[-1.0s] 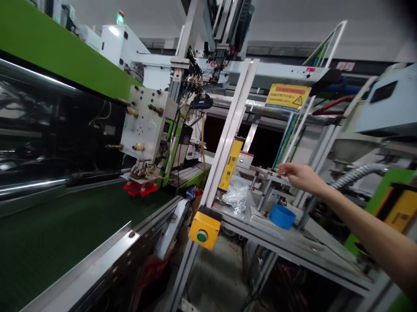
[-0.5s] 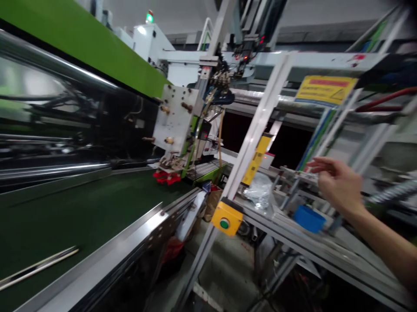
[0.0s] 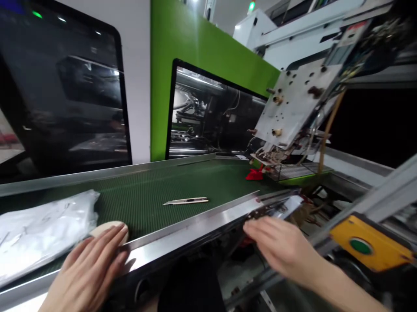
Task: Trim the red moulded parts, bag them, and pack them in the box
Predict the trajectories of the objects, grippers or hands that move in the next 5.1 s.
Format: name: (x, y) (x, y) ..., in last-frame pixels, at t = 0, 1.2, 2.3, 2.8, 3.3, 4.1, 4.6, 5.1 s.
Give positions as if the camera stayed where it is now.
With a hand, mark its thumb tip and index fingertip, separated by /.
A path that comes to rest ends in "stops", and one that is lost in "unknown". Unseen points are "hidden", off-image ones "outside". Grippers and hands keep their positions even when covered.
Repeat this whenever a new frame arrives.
red moulded plastic shell: hidden (237, 168) outside outside outside outside outside outside
red moulded plastic shell: hidden (239, 169) (183, 185) stops
slim utility knife: (187, 201) (187, 201) (187, 201) (187, 200) outside outside outside outside
left hand: (123, 257)/(129, 229) (128, 239)/(139, 213) (97, 288)/(115, 270) outside outside outside outside outside
right hand: (260, 230)/(245, 225) (238, 172)/(238, 168) (149, 269)/(127, 267) (183, 205)/(179, 203) outside outside outside outside

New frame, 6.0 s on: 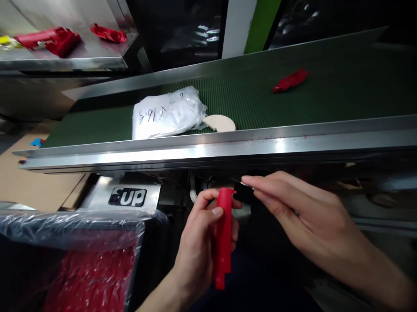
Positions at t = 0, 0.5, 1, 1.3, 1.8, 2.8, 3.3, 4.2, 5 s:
red moulded plastic shell: (223, 237) (222, 240) (225, 244) (224, 240) (219, 229) (225, 240) (229, 241) (229, 251) (232, 257)
slim utility knife: (261, 187) (259, 195) (266, 197) (251, 205) (259, 235) (292, 202) (302, 198) (299, 211) (305, 219)
left hand: (222, 206)/(227, 199) (218, 208)/(228, 200) (219, 209)/(229, 202) (219, 206)/(225, 198) (216, 197)/(222, 189) (249, 228)/(236, 204) (254, 230)/(241, 210) (241, 234)/(257, 222) (233, 235)/(264, 234)
right hand: (266, 200)/(244, 182) (265, 205)/(241, 190) (267, 206)/(243, 190) (267, 216)/(241, 198) (273, 248)/(238, 232) (286, 212)/(256, 195) (291, 214)/(260, 195) (289, 220)/(261, 207) (293, 229)/(268, 216)

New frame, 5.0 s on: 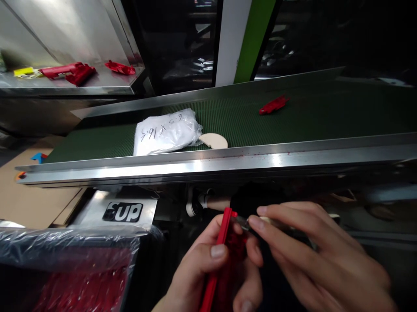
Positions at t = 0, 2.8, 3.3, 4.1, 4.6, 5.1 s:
red moulded plastic shell: (220, 260) hidden (239, 122) stops
red moulded plastic shell: (273, 106) hidden (303, 220) (234, 243) (233, 253) (235, 254)
slim utility knife: (277, 224) outside (368, 244) (283, 226) (257, 209) (260, 209)
right hand: (276, 237)/(253, 224) outside (321, 228)/(292, 230) (265, 234)/(264, 208) (270, 222)/(251, 207) (272, 223)/(254, 210)

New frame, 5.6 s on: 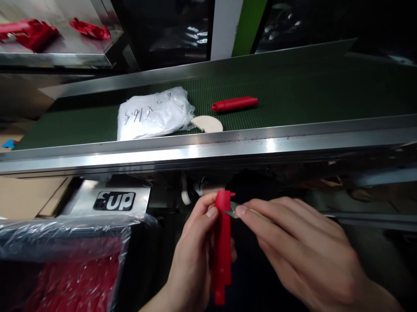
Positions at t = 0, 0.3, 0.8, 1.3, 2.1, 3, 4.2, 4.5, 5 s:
red moulded plastic shell: (223, 245) (218, 234) (215, 218) (219, 234) (224, 243) (225, 252) (223, 273) (230, 284) (205, 269)
slim utility knife: (261, 217) (262, 236) (264, 256) (271, 234) (286, 207) (280, 213) (277, 208) (312, 186) (272, 208)
left hand: (216, 205)/(224, 200) (210, 194)/(222, 193) (211, 182)/(219, 181) (239, 216)/(227, 193) (251, 229)/(231, 208) (237, 237)/(243, 222) (219, 238)/(263, 252) (231, 261)/(272, 283) (212, 224)/(251, 238)
right hand: (265, 227)/(241, 213) (264, 248)/(234, 236) (265, 267)/(237, 259) (260, 239)/(252, 215) (272, 218)/(250, 202) (274, 228)/(252, 212) (280, 228)/(250, 222) (299, 203)/(292, 187) (286, 223)/(267, 209)

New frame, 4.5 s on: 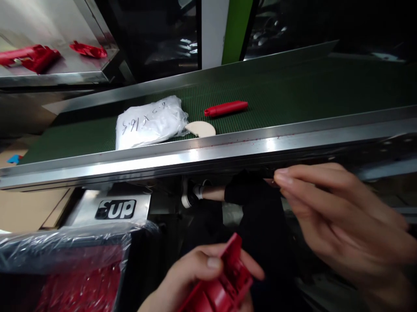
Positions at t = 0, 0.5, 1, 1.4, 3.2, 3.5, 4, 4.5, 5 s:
red moulded plastic shell: (222, 282) (198, 269) (196, 215) (198, 218) hidden hidden hidden (143, 186) (160, 195)
slim utility knife: (290, 182) (261, 205) (254, 231) (249, 252) (273, 111) stops
small clear plastic bag: hidden hidden hidden hidden hidden hidden (159, 129) (153, 133) (172, 162)
left hand: (222, 260)/(262, 279) (206, 225)/(241, 236) (181, 182)/(200, 171) (181, 183)/(200, 172) unknown
right hand: (286, 200)/(272, 184) (275, 220)/(253, 207) unknown

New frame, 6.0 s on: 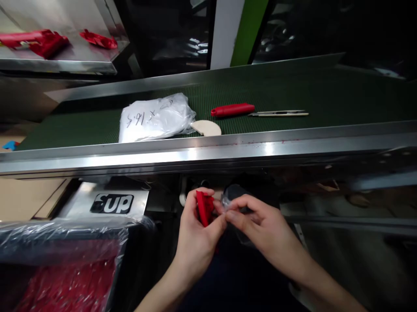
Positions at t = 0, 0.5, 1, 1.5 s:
red moulded plastic shell: (205, 212) (204, 214) (256, 188) (231, 217)
small clear plastic bag: (230, 202) (233, 204) (226, 205) (212, 193)
left hand: (230, 209)/(212, 196) (219, 202)/(208, 190) (216, 200)/(209, 187) (212, 200)/(215, 202)
right hand: (227, 214)/(226, 215) (246, 209)/(247, 214) (287, 211)/(283, 202) (270, 244)/(246, 233)

